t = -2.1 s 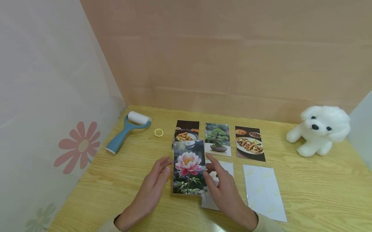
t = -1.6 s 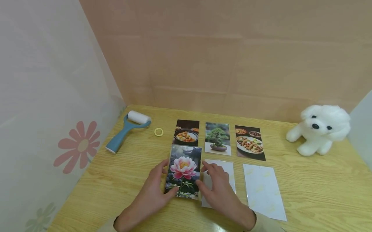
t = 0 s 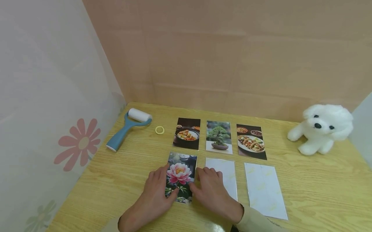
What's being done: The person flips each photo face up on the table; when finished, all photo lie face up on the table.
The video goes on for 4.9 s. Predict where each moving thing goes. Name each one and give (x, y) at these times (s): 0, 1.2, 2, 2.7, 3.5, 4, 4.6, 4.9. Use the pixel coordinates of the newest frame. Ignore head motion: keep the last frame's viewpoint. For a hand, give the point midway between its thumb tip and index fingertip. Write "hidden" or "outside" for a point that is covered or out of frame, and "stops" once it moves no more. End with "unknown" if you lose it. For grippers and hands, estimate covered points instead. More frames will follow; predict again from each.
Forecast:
purple wisteria photo: (222, 181) (222, 181) (222, 181) (222, 181) (222, 181) (222, 184) (226, 183) (230, 182)
left hand: (175, 179) (176, 179) (198, 182) (208, 187) (209, 190) (211, 191) (215, 184) (223, 179)
right hand: (195, 185) (196, 183) (219, 174) (240, 185) (240, 193) (239, 194) (239, 192) (237, 190)

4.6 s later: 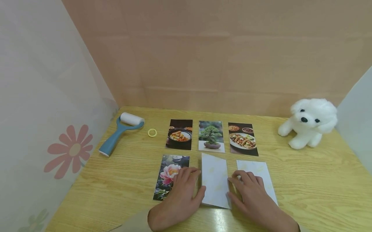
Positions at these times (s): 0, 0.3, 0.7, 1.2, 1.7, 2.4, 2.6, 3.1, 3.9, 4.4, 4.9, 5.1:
purple wisteria photo: (216, 180) (219, 180) (223, 178) (227, 176) (228, 174) (223, 173) (222, 171) (221, 173) (216, 179) (213, 180) stops
left hand: (207, 183) (214, 177) (220, 178) (225, 182) (226, 184) (213, 176) (208, 171) (206, 173) (205, 180) (201, 188) (203, 187) (203, 186)
right hand: (231, 190) (229, 187) (230, 184) (236, 179) (241, 174) (244, 170) (244, 170) (240, 174) (234, 183) (232, 185) (230, 188) (231, 188)

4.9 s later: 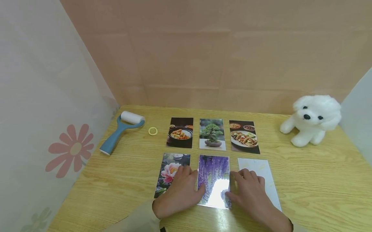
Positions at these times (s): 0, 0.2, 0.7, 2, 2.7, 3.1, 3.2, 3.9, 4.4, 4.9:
left hand: (204, 185) (204, 185) (203, 183) (233, 191) (243, 197) (245, 194) (246, 193) stops
right hand: (231, 187) (232, 187) (232, 186) (261, 184) (280, 190) (279, 190) (279, 191) (276, 193) stops

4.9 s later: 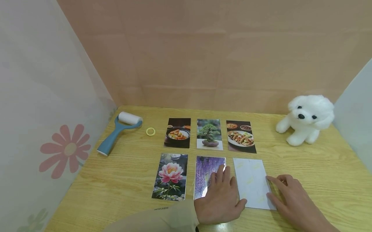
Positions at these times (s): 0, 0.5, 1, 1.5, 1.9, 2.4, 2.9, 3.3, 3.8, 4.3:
sunset and car photo: (254, 183) (256, 182) (259, 179) (259, 178) (260, 177) (258, 173) (258, 173) (256, 175) (251, 180) (250, 181)
left hand: (244, 191) (251, 189) (262, 185) (268, 193) (267, 191) (265, 185) (255, 175) (250, 178) (247, 185) (247, 192)
right hand: (272, 191) (270, 190) (268, 184) (269, 181) (273, 177) (280, 173) (281, 172) (279, 176) (274, 183) (272, 184)

